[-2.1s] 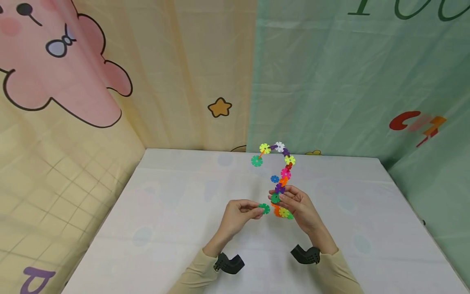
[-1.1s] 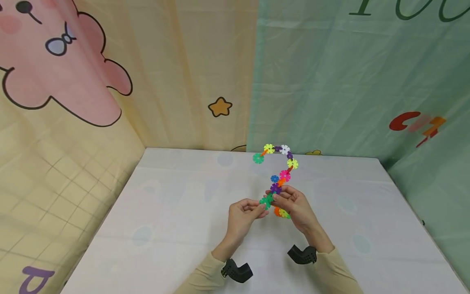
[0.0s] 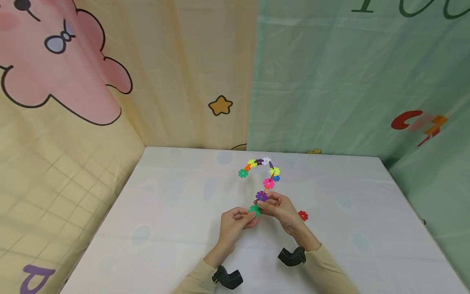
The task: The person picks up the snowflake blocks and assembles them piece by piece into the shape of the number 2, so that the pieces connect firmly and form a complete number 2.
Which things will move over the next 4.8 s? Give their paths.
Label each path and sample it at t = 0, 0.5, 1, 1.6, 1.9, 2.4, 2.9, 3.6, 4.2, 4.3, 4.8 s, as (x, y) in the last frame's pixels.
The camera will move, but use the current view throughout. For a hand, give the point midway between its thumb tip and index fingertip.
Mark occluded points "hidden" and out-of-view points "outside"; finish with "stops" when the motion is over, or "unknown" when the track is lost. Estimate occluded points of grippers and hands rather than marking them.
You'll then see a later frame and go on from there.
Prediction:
multicolored snowflake block chain: (269, 184) (254, 197) (253, 200) stops
teal green snowflake block: (254, 211) (246, 223) (243, 224) (241, 223) (240, 223) (240, 222) (240, 223) (239, 223) stops
yellow snowflake block: (284, 211) (284, 211) (281, 210) (278, 209) (255, 219) (248, 220) stops
orange snowflake block: (277, 208) (277, 208) (277, 208) (277, 208) (277, 208) (277, 208) (277, 208) (273, 206) (273, 210) (271, 210) (256, 220)
left hand: (252, 215) (244, 226) (241, 226) (238, 223) (237, 223) (237, 223) (237, 224) (236, 224) (235, 221) (235, 219) (243, 223)
right hand: (259, 204) (248, 216) (266, 214) (281, 213) (258, 222) (250, 224) (249, 227) (267, 211) (276, 212) (274, 214) (258, 221)

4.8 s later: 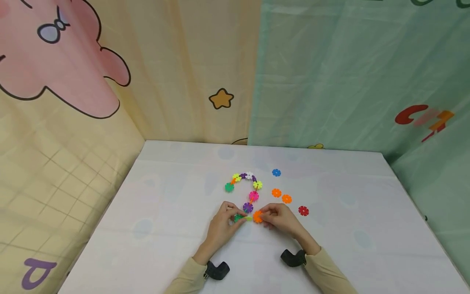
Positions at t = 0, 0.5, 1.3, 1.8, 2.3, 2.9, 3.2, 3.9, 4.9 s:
light green snowflake block: (287, 210) (287, 210) (287, 210) (284, 212) (282, 213) (270, 217) (263, 219) (260, 220) (259, 218)
right hand: (259, 217) (255, 219) (253, 221) (260, 216) (286, 217) (273, 218) (264, 221) (261, 225) (261, 225)

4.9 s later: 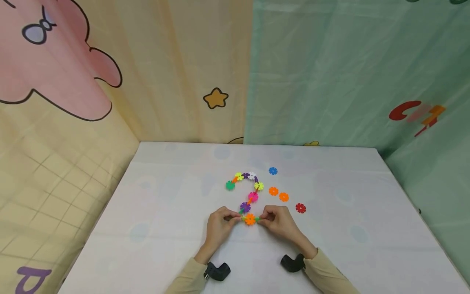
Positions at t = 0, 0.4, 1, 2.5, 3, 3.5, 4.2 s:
right hand: (259, 224) (259, 223) (257, 221) (257, 222) (258, 223) (256, 221) (306, 209)

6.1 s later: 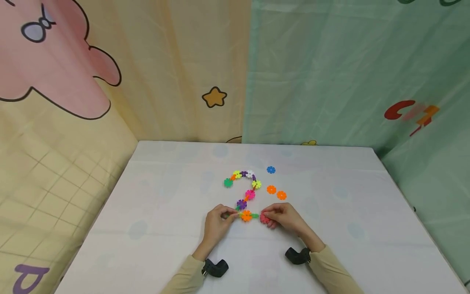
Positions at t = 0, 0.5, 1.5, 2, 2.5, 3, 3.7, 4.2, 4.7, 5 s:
orange snowflake block: (281, 195) (281, 195) (281, 195) (281, 195) (282, 195) (277, 208) (272, 215) stops
right hand: (262, 216) (260, 216) (258, 217) (273, 204) (282, 198) (278, 209) (272, 219) stops

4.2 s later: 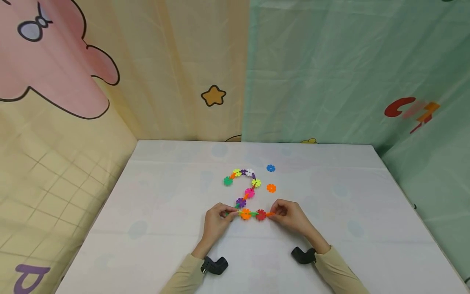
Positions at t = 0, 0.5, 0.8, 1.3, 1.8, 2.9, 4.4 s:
orange snowflake block: (272, 188) (272, 188) (272, 188) (271, 188) (277, 198) (278, 215) (275, 215)
right hand: (269, 217) (269, 219) (268, 218) (272, 191) (280, 200) (278, 214) (275, 213)

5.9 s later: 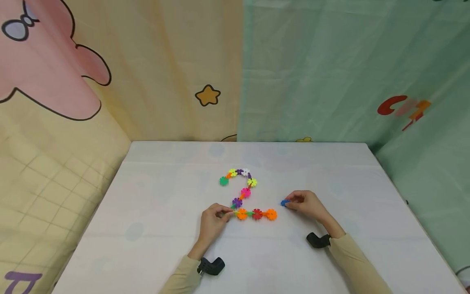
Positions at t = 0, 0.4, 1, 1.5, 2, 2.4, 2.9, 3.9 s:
blue snowflake block: (284, 203) (282, 213) (280, 214) (279, 213) (280, 214) (279, 214) stops
left hand: (232, 214) (231, 214) (232, 214) (231, 213) (231, 213) (231, 214) (230, 215) (223, 216)
right hand: (285, 205) (284, 216) (283, 217) (281, 217) (281, 218) stops

